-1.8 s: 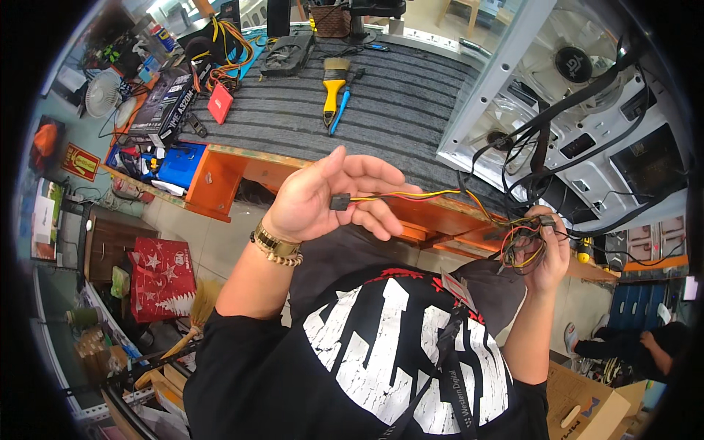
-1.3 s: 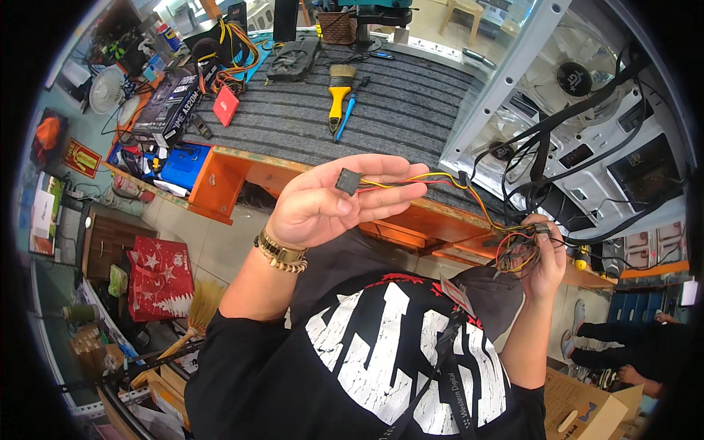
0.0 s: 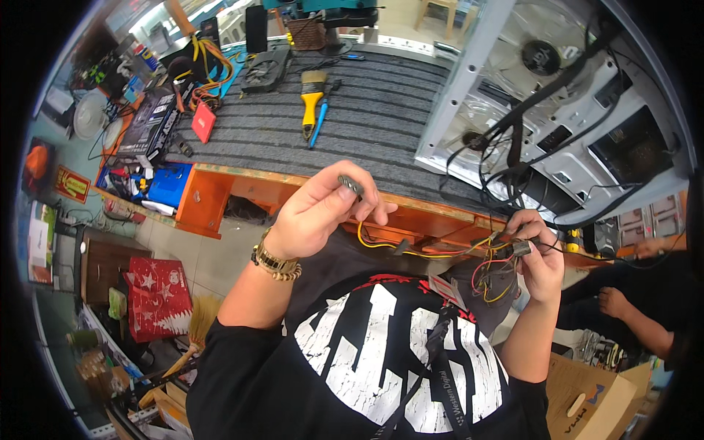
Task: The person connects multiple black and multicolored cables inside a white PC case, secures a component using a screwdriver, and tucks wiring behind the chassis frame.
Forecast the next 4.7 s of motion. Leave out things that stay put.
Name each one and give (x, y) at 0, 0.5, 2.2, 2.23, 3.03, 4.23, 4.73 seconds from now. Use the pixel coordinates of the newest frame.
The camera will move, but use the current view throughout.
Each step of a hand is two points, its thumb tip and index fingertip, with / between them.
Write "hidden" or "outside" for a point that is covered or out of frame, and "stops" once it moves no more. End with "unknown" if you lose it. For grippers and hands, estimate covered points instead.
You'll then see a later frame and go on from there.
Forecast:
multicolored power cable with plug: (404, 249) (402, 226) (465, 258) (465, 258) (466, 260) (470, 262) (473, 261)
black stacked connector with thin wires: (515, 250) (523, 248) (505, 241) stops
left hand: (345, 186)/(363, 197) (346, 167)/(367, 178) (470, 250)/(463, 247) (471, 250)/(463, 246) (476, 247)/(466, 244) (478, 238)/(469, 241) (483, 233)/(473, 235)
right hand: (526, 242)/(518, 242) (538, 237)/(528, 232) (513, 255)/(504, 255) (515, 255)/(505, 255) (517, 256)/(505, 259) (484, 255)/(496, 230) (484, 251)/(498, 230)

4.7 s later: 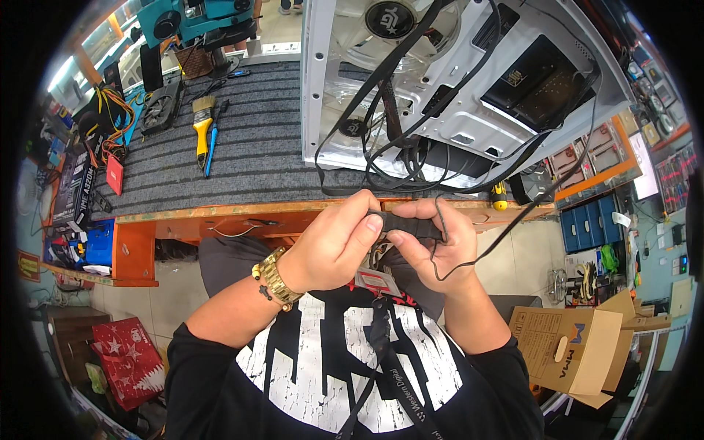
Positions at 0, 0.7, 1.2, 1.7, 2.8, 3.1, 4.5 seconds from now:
multicolored power cable with plug: (378, 251) (377, 252) (358, 237) (356, 243) (376, 242) (374, 246) (375, 250)
black stacked connector with thin wires: (411, 227) (409, 224) (399, 224) (424, 221) (401, 221) (398, 221) (392, 220)
left hand: (380, 220)/(373, 224) (375, 214)/(373, 221) (347, 199)/(347, 220) (347, 208)/(351, 215) (383, 212)/(367, 228) (373, 207)/(364, 223) (366, 193)/(365, 220)
right hand: (391, 237)/(400, 211) (390, 233)/(403, 207) (392, 235)/(396, 202) (433, 221)/(407, 194) (397, 217)/(394, 211) (387, 216)/(386, 208) (380, 215)/(385, 212)

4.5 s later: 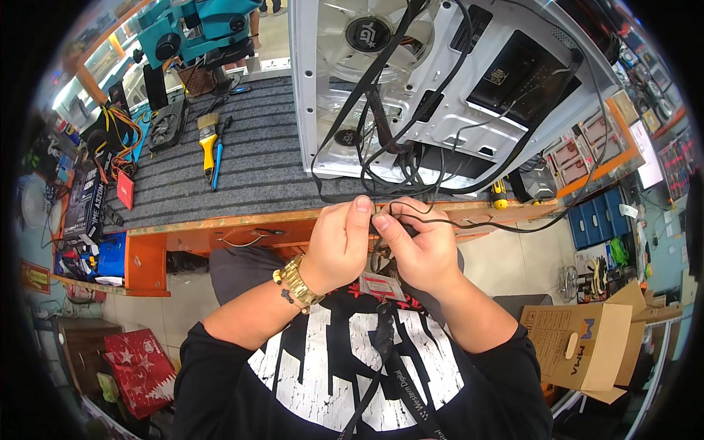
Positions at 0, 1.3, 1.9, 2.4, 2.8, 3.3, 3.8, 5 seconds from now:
multicolored power cable with plug: (380, 255) (380, 258) (368, 258) (294, 229) (365, 236) stops
black stacked connector with thin wires: (394, 225) (377, 220) (368, 224) (420, 226) stops
black mains power cord: hidden hidden hidden hidden (472, 150) (484, 163) (490, 164) (498, 172)
left hand: (363, 199)/(364, 225) (357, 193)/(371, 227) (355, 201)/(360, 239) (281, 209)/(289, 212) outside unknown
right hand: (377, 219)/(383, 216) (377, 224)/(381, 245) (372, 227)/(380, 237) (496, 192)/(493, 190) (476, 153)/(474, 147) (479, 172)/(476, 162) (488, 173)/(484, 162) (488, 171)/(490, 159)

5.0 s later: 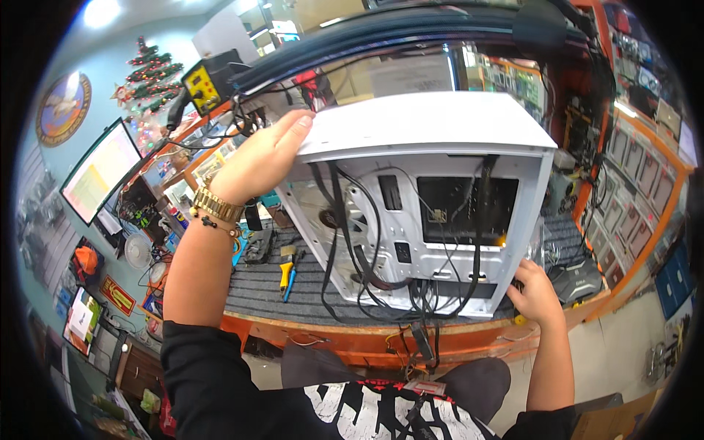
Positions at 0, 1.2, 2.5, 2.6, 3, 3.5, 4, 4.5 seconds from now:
white PC case: (418, 209) (418, 209) (418, 209) (418, 209) (421, 200) (420, 206) (452, 199) (455, 197)
left hand: (304, 123)/(311, 121) (296, 163)/(297, 139) (237, 115)/(245, 105) (236, 116)/(246, 106) (303, 111)/(309, 121) (348, 112)/(337, 115) (336, 97)/(332, 101) (299, 245)/(309, 245)
right hand: (510, 286)/(511, 274) (560, 250)/(565, 242) (550, 256)/(560, 248) (551, 256)/(561, 247) (552, 255)/(561, 246) (556, 163)/(533, 150) (547, 156)/(528, 151) (548, 159)/(532, 155)

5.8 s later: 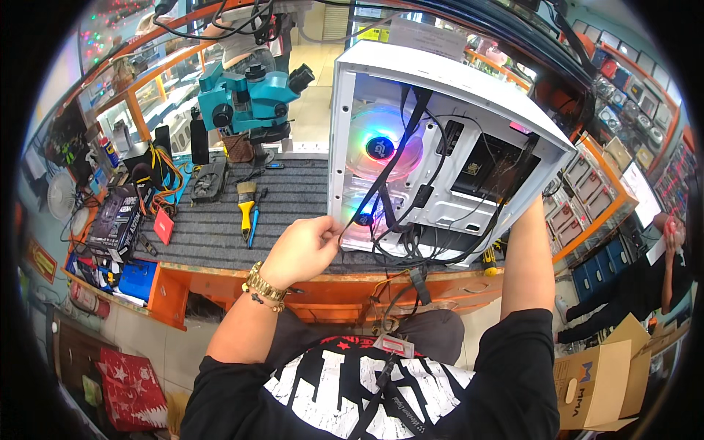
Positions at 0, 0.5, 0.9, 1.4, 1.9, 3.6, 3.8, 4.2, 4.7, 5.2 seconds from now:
black mains power cord: hidden hidden hidden hidden (485, 240) (507, 196) (528, 178) hidden hidden hidden
left hand: (338, 239)/(336, 236) (311, 230)/(312, 237) (308, 225)/(309, 235) (294, 233)/(296, 242) (281, 238)/(284, 245) (290, 245)/(287, 250) (288, 244)/(285, 247) (292, 242)/(292, 248) (336, 260)/(343, 240) (370, 221)/(372, 190)
right hand: (523, 148)/(509, 141) (519, 149)/(506, 143) (517, 152)/(505, 146) (518, 159)/(508, 154) (476, 241)/(473, 227) (505, 202)/(505, 193) (516, 195)/(521, 188) (507, 255)/(505, 251) (465, 268)/(464, 253) (452, 261)/(467, 221)

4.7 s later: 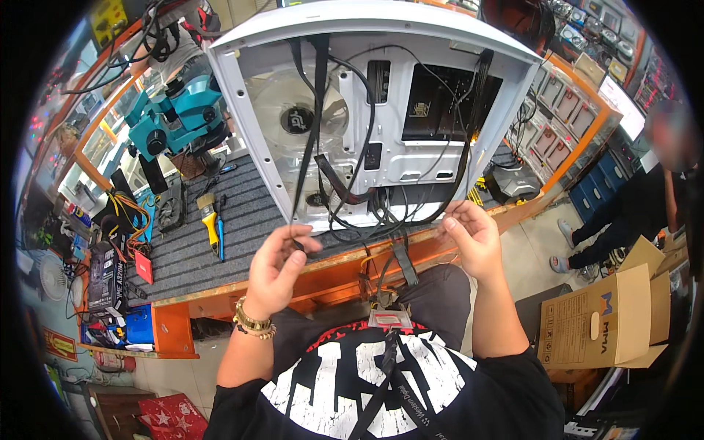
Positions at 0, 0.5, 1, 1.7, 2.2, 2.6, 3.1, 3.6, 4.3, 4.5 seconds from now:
bundle of black case cables: (311, 143) (316, 139) (334, 141) (339, 131) (370, 115) (382, 110) (377, 105) (373, 89) (368, 123) (369, 119)
left hand: (300, 253)/(304, 228) (317, 203)/(310, 168) (338, 198)/(325, 161) (348, 183)/(336, 146) (375, 160)/(366, 125) (387, 140)/(374, 119) (384, 132)/(376, 118) (388, 123)/(385, 122) (397, 135)/(403, 135) (387, 147)/(385, 134)
right hand: (446, 223)/(443, 206) (424, 223)/(430, 172) (361, 143)/(361, 124) (367, 130)/(372, 119) (423, 87)/(410, 89) (404, 143)/(403, 146) (399, 81)/(412, 74) (377, 98)/(411, 89) (467, 77)/(459, 82) (549, 110)/(525, 109)

